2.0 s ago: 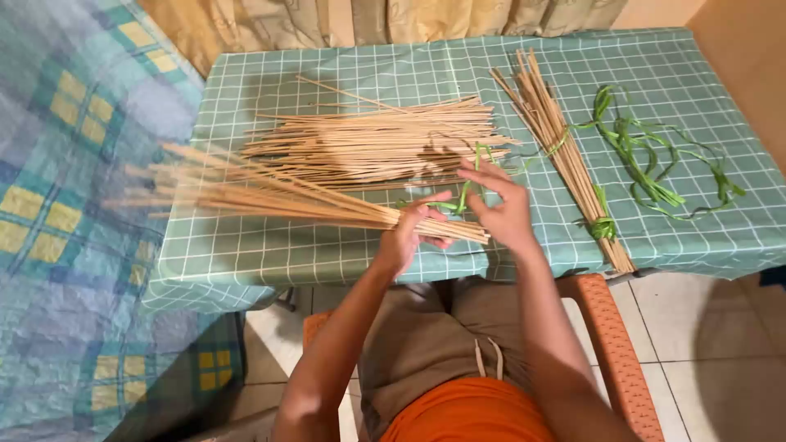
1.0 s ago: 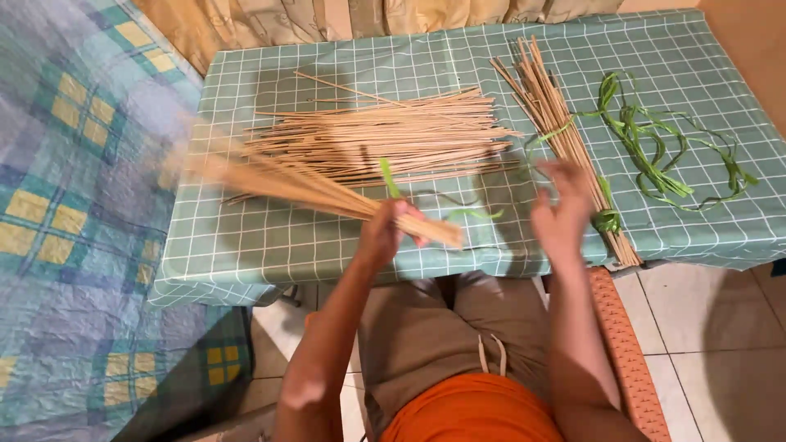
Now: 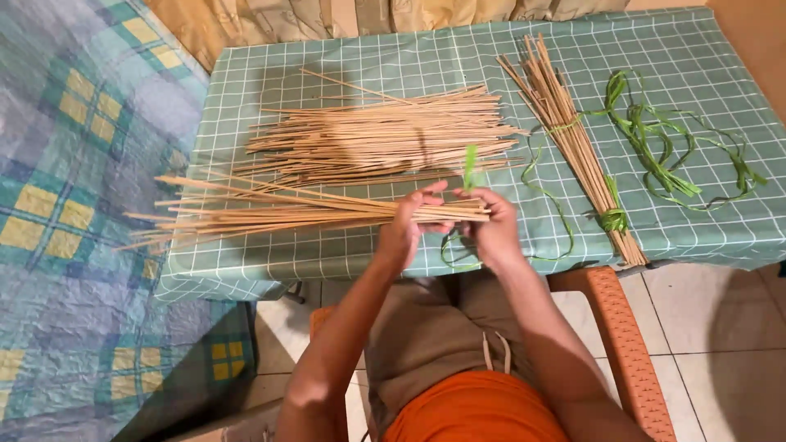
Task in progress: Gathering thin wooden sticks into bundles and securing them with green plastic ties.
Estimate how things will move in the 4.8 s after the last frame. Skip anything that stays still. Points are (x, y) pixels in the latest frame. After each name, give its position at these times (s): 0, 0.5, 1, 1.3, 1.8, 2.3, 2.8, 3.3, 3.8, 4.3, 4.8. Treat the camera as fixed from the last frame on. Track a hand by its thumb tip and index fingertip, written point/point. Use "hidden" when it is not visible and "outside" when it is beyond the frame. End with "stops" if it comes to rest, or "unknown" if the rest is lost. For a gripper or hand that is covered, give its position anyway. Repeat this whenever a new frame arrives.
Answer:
bundle of wooden sticks: (322, 211) (314, 207) (293, 200) (313, 206) (287, 203) (301, 222) (326, 211) (314, 232) (289, 205) (275, 169) (273, 200)
green plastic tie: (462, 227) (445, 238) (443, 214) (447, 211) (429, 208) (428, 195) (451, 210) (460, 215) (447, 209) (456, 210) (456, 203)
left hand: (419, 193)/(442, 191) (415, 193)/(442, 198) (433, 188)/(436, 193) (424, 200)/(442, 207) (422, 189)/(429, 192) (398, 184)/(421, 182) (420, 197)/(442, 202) (433, 203)/(450, 206) (437, 191)/(438, 197) (438, 183)/(447, 196) (440, 186)/(451, 196)
right hand: (464, 203)/(463, 194) (445, 219)/(441, 216) (458, 209)/(453, 218) (463, 185)/(457, 180) (447, 227)/(436, 224) (447, 233)/(435, 233) (479, 168)/(463, 167) (484, 186)/(472, 179) (474, 197)/(468, 200) (482, 187)/(479, 185) (483, 178)/(481, 174)

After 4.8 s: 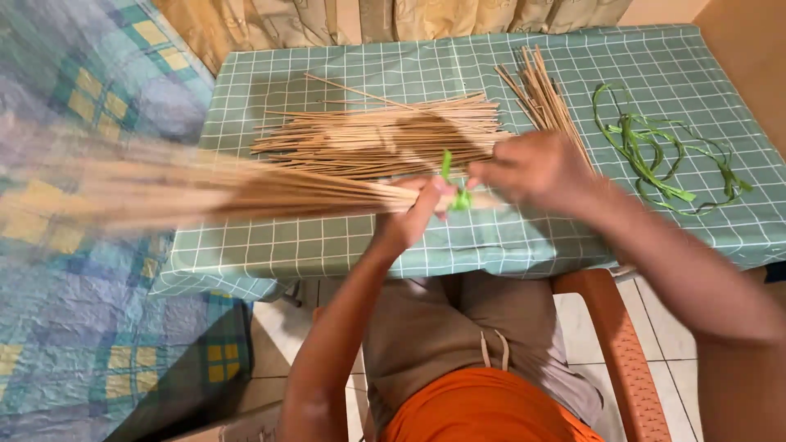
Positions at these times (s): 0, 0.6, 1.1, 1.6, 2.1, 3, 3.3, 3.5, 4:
bundle of wooden sticks: (282, 193) (287, 188) (327, 145) (311, 143) (270, 195) (287, 202) (290, 212) (277, 229) (285, 198)
green plastic tie: (459, 199) (454, 206) (453, 197) (456, 217) (445, 185) (445, 213) (447, 209) (451, 210) (446, 216)
left hand: (444, 183)/(454, 193) (418, 181)/(425, 195) (429, 164)/(437, 177) (437, 178)/(440, 188) (419, 165)/(430, 173) (434, 201)/(431, 194) (440, 202)/(439, 194) (444, 210)/(443, 202) (447, 210)/(445, 198)
right hand: (486, 175)/(484, 171) (465, 203)/(472, 192) (469, 208)/(464, 206) (463, 230)/(449, 212) (458, 213)/(461, 215) (450, 196)/(478, 190) (460, 196)/(461, 188) (461, 196)/(466, 184) (454, 210)/(448, 198)

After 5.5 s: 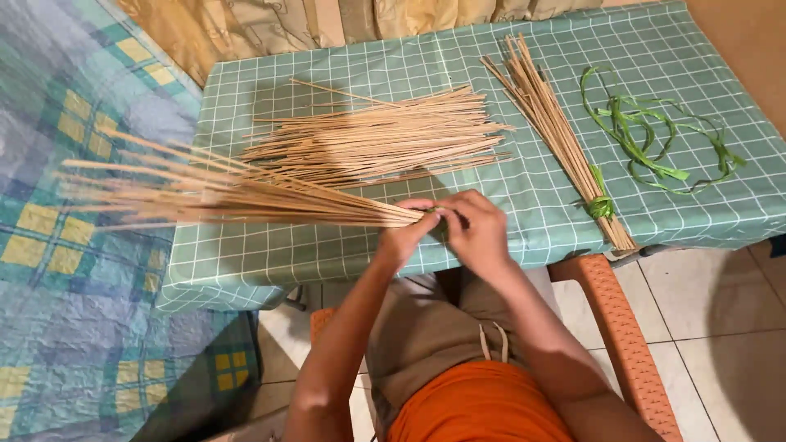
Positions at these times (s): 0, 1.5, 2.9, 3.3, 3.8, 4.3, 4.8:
bundle of wooden sticks: (282, 200) (277, 200) (538, 127) (536, 125) (519, 134) stops
green plastic tie: (438, 216) (417, 210) (584, 182) (583, 177) (569, 197) stops
small bunch of wooden sticks: hidden hidden hidden hidden (376, 172) (399, 148) (350, 201)
left hand: (441, 216)/(432, 204) (407, 186)/(390, 168) (396, 192)/(400, 183) (393, 192)/(397, 184) (385, 189)/(391, 187) (385, 189)/(395, 186) (383, 178)/(399, 185)
right hand: (440, 207)/(437, 207) (428, 217)/(419, 222) (563, 194)/(569, 176) (555, 183)/(564, 165) (448, 160)/(441, 150) (477, 160)/(461, 134) (439, 206)/(419, 189)

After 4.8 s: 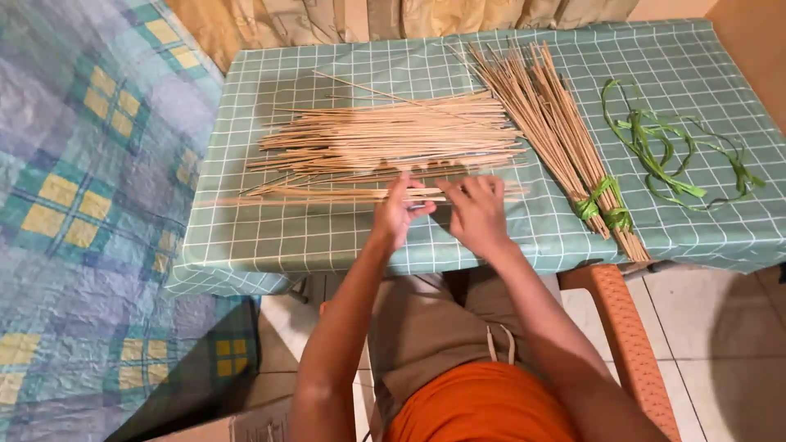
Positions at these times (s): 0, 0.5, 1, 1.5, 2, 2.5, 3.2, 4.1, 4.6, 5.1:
small bunch of wooden sticks: (368, 195) (358, 197) (349, 201) (335, 202) (334, 202) (330, 219) (334, 215) (328, 213) (325, 207) (329, 202)
left hand: (403, 174)/(417, 182) (391, 172)/(407, 185) (398, 173)/(411, 188) (397, 173)/(411, 188) (404, 175)/(416, 192) (416, 183)/(433, 207) (423, 187)/(432, 178) (419, 181)/(433, 176) (417, 185)/(427, 185) (421, 188)/(431, 192)
right hand: (456, 205)/(439, 187) (488, 200)/(490, 197) (481, 215)/(480, 216) (461, 227)/(471, 183) (447, 235)/(461, 188) (478, 201)/(478, 198) (488, 173)/(487, 160) (498, 191)/(483, 188) (490, 202)/(475, 189) (482, 210)/(468, 209)

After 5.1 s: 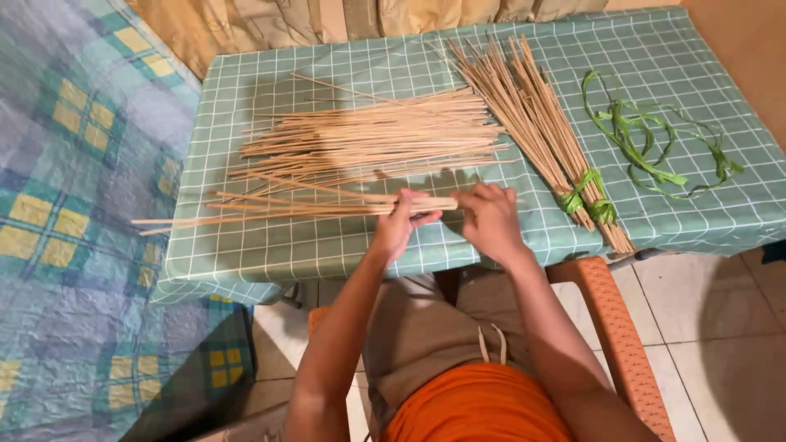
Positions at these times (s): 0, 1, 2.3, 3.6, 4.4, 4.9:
left hand: (406, 189)/(417, 192) (395, 184)/(409, 197) (388, 178)/(405, 195) (399, 183)/(412, 193) (390, 178)/(399, 187) (389, 183)/(399, 193)
right hand: (467, 209)/(454, 208) (447, 222)/(461, 181) (494, 174)/(485, 158) (465, 208)/(457, 204) (465, 207)/(506, 166) (469, 177)/(467, 155)

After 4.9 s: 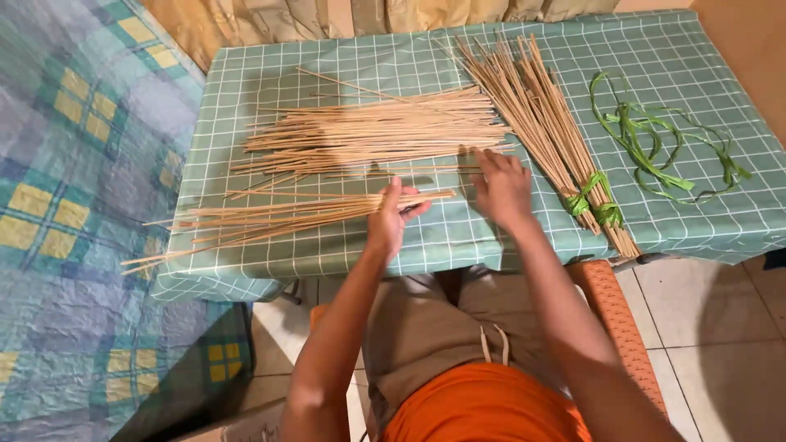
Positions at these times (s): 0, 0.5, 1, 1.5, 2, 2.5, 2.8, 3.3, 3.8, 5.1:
left hand: (395, 182)/(404, 192) (389, 180)/(403, 192) (412, 189)/(420, 189) (384, 176)/(390, 181) (389, 175)/(396, 181) (395, 183)/(401, 188) (403, 184)/(411, 191) (393, 184)/(401, 189) (392, 180)/(401, 186) (389, 176)/(402, 176)
right hand: (475, 178)/(473, 156) (482, 172)/(477, 171) (465, 205)/(450, 207) (498, 196)/(553, 161) (475, 202)/(529, 169) (469, 208)/(509, 170) (446, 232)/(460, 181) (466, 158)/(460, 148) (465, 156)/(463, 150) (530, 172)/(520, 169)

